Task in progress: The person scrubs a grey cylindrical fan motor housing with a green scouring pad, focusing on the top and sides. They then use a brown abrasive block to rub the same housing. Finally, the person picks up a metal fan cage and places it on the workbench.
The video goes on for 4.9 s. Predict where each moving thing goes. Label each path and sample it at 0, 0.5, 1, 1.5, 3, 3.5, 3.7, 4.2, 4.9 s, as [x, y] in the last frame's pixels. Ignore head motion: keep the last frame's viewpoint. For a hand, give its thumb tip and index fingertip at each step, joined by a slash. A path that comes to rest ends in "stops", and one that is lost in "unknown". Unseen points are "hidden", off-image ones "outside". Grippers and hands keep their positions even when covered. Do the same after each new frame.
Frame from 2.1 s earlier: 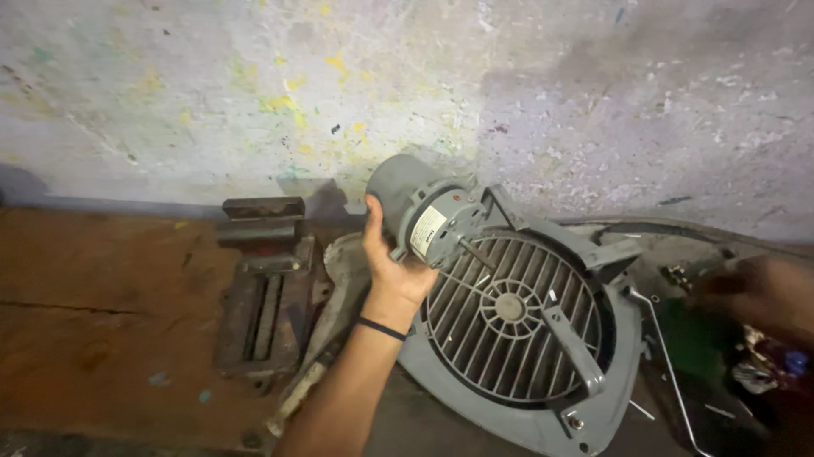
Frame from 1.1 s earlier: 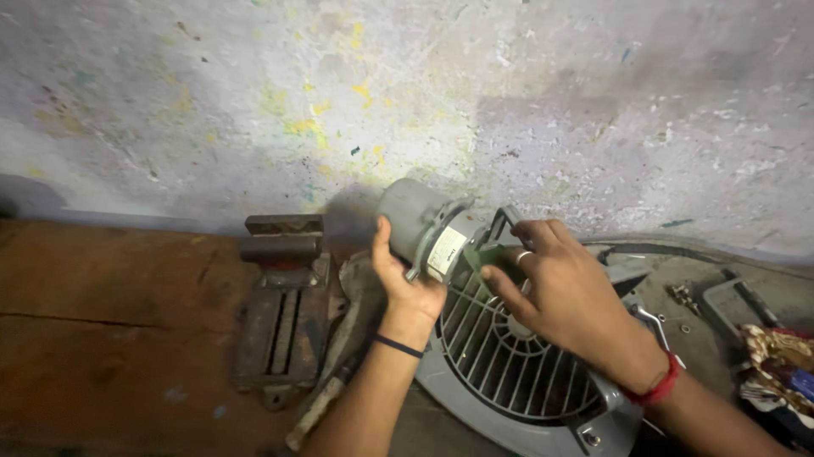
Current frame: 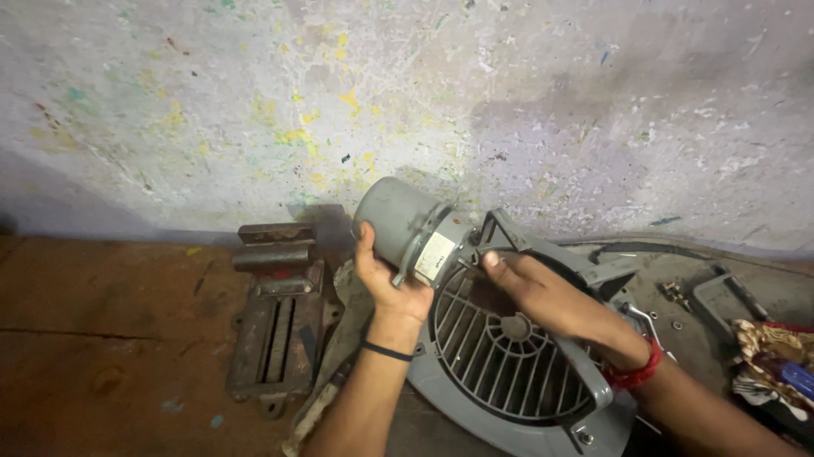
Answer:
grey cylindrical fan motor: [413, 232] [419, 232] [423, 234] [436, 243] [467, 264] [467, 288] [470, 312] [476, 303] [488, 293]
green-backed brown abrasive pad: [493, 292] [496, 277] [489, 301] [485, 304] [514, 288] [550, 279] [574, 265] [550, 268] [542, 259]
left hand: [361, 226]/[390, 205] [371, 229]/[400, 208] [383, 233]/[402, 210] [403, 229]/[416, 216] [487, 303]/[452, 213] [466, 263]/[458, 251] [473, 275]/[467, 283] [466, 260]/[461, 271] [470, 278]/[459, 289]
right hand: [490, 260]/[481, 287] [473, 283]/[489, 287] [475, 271]/[479, 297] [472, 280]/[473, 293] [498, 300]/[494, 284] [538, 267]/[524, 263] [567, 253]/[548, 249] [535, 258]/[523, 257] [516, 258]/[519, 282]

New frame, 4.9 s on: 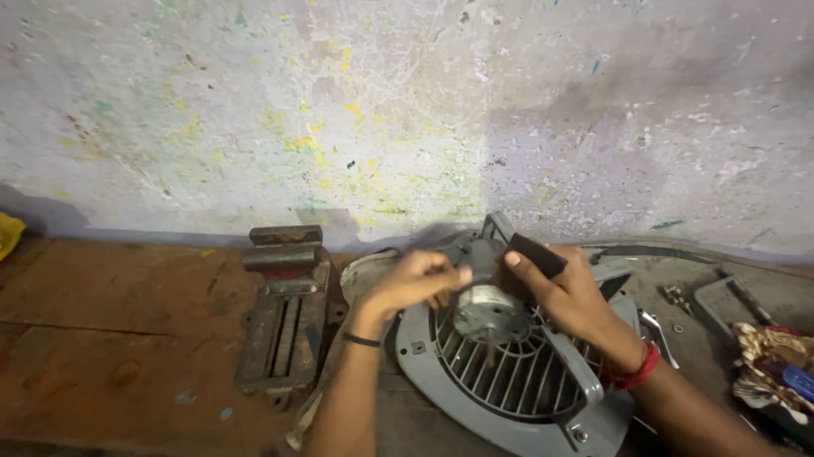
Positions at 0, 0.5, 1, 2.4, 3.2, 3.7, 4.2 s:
grey cylindrical fan motor: [485, 292] [489, 296] [479, 300] [475, 312] [471, 309] [474, 314] [477, 312]
green-backed brown abrasive pad: [534, 258] [577, 249] [564, 239] [507, 298] [483, 276] [485, 260] [491, 249]
left hand: [467, 277]/[457, 289] [467, 249]/[458, 270] [451, 244]/[447, 249] [478, 281]/[483, 270] [479, 280]/[486, 264] [478, 278]/[487, 267] [483, 281]/[489, 272]
right hand: [510, 257]/[513, 280] [569, 236]/[551, 235] [559, 233]/[562, 225] [502, 312]/[493, 285] [483, 315]/[467, 255] [479, 297]/[459, 252] [487, 270]/[475, 237]

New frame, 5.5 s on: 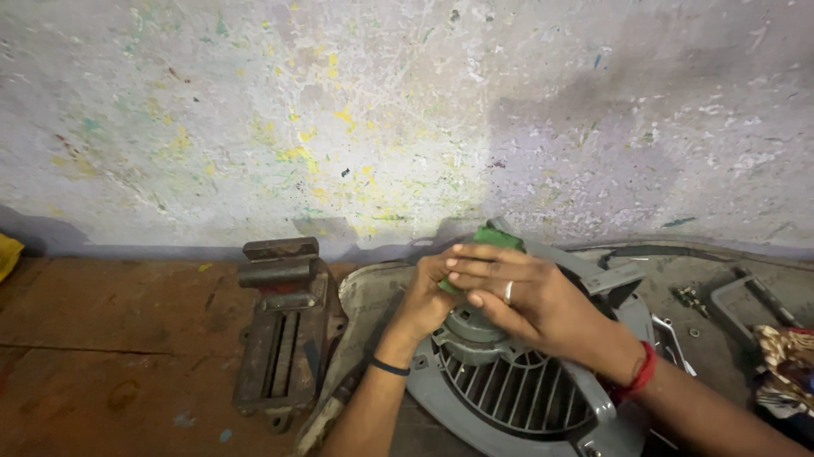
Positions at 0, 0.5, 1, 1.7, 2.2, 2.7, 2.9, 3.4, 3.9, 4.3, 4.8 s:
green-backed brown abrasive pad: [490, 249] [497, 246] [508, 237] [501, 246] [493, 244] [494, 244] [508, 237] [508, 234] [531, 233] [519, 237] [503, 241]
right hand: [471, 290]/[454, 268] [478, 283]/[462, 261] [484, 282]/[470, 259] [489, 281]/[472, 267] [481, 286]/[465, 264] [481, 282]/[467, 264] [485, 275]/[471, 256] [489, 279]/[472, 258] [497, 243]/[483, 235] [508, 264]/[487, 257] [488, 286]/[473, 270]

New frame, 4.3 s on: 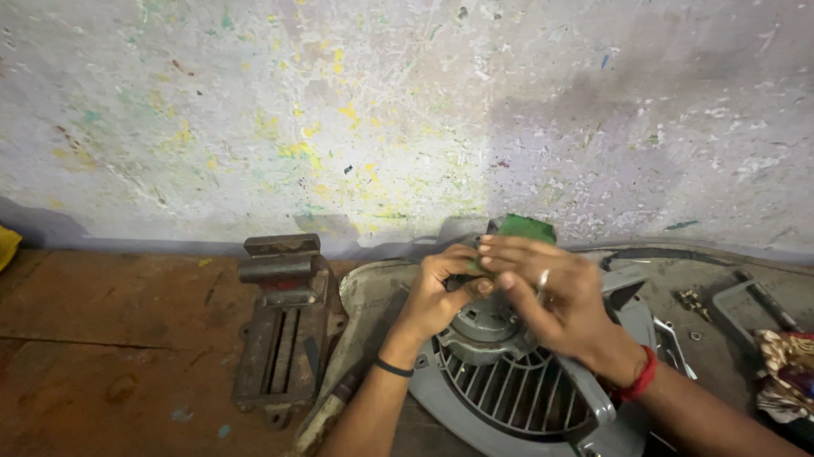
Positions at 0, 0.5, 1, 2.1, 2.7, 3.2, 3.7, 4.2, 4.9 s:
green-backed brown abrasive pad: [523, 236] [507, 240] [523, 240] [519, 243] [523, 245] [519, 239] [521, 235] [534, 230] [515, 236]
right hand: [512, 263]/[490, 255] [491, 285]/[476, 268] [500, 277]/[485, 261] [487, 292]/[479, 262] [485, 291]/[482, 258] [493, 289]/[482, 261] [506, 279]/[489, 257] [527, 245]/[512, 230] [544, 217]/[527, 235]

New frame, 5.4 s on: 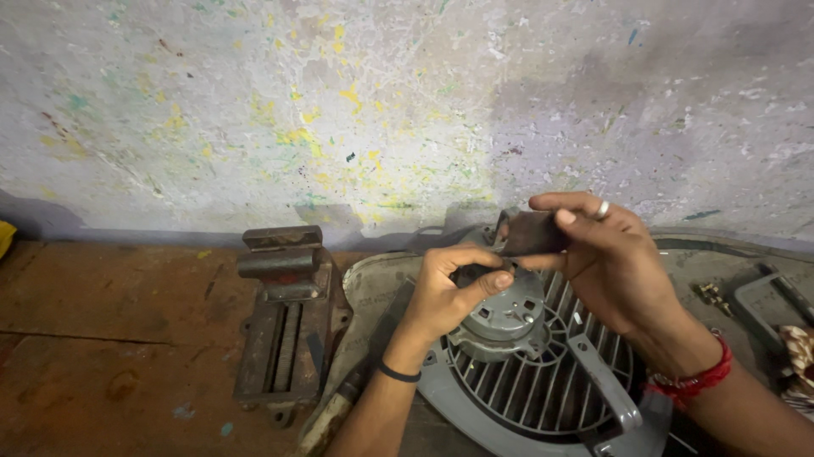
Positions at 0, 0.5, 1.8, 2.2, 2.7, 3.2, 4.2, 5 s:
green-backed brown abrasive pad: [532, 232] [540, 230] [499, 262] [514, 275] [515, 277] [512, 283] [518, 281] [523, 281]
left hand: [510, 280]/[507, 268] [504, 280]/[508, 264] [502, 286]/[506, 272] [492, 278]/[504, 263] [503, 281]/[505, 267] [493, 276]/[499, 268] [497, 279]/[501, 267] [500, 282]/[503, 269]
right hand: [562, 215]/[536, 208] [584, 199]/[548, 196] [533, 285]/[500, 262] [491, 297]/[518, 274] [514, 282]/[496, 261] [507, 287]/[489, 282] [505, 278]/[501, 272] [523, 281]/[507, 275]

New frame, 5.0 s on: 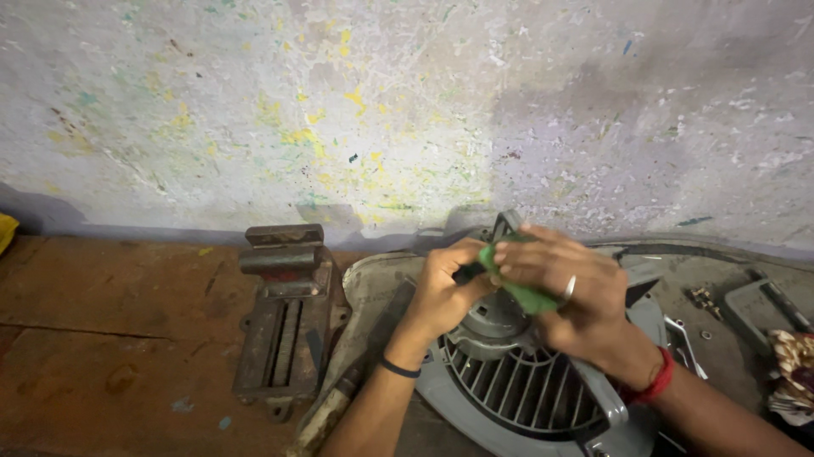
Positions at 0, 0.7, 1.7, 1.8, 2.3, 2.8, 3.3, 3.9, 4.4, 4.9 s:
green-backed brown abrasive pad: [521, 279] [517, 287] [526, 282] [529, 262] [540, 242] [544, 256] [525, 274] [518, 272] stops
right hand: [522, 279]/[506, 273] [506, 286]/[498, 279] [522, 272]/[511, 261] [533, 260]/[521, 245] [543, 238]/[534, 234] [534, 256]/[524, 244] [538, 280]/[509, 259] [523, 270]/[506, 262] [524, 273]/[507, 261] [529, 273]/[508, 264]

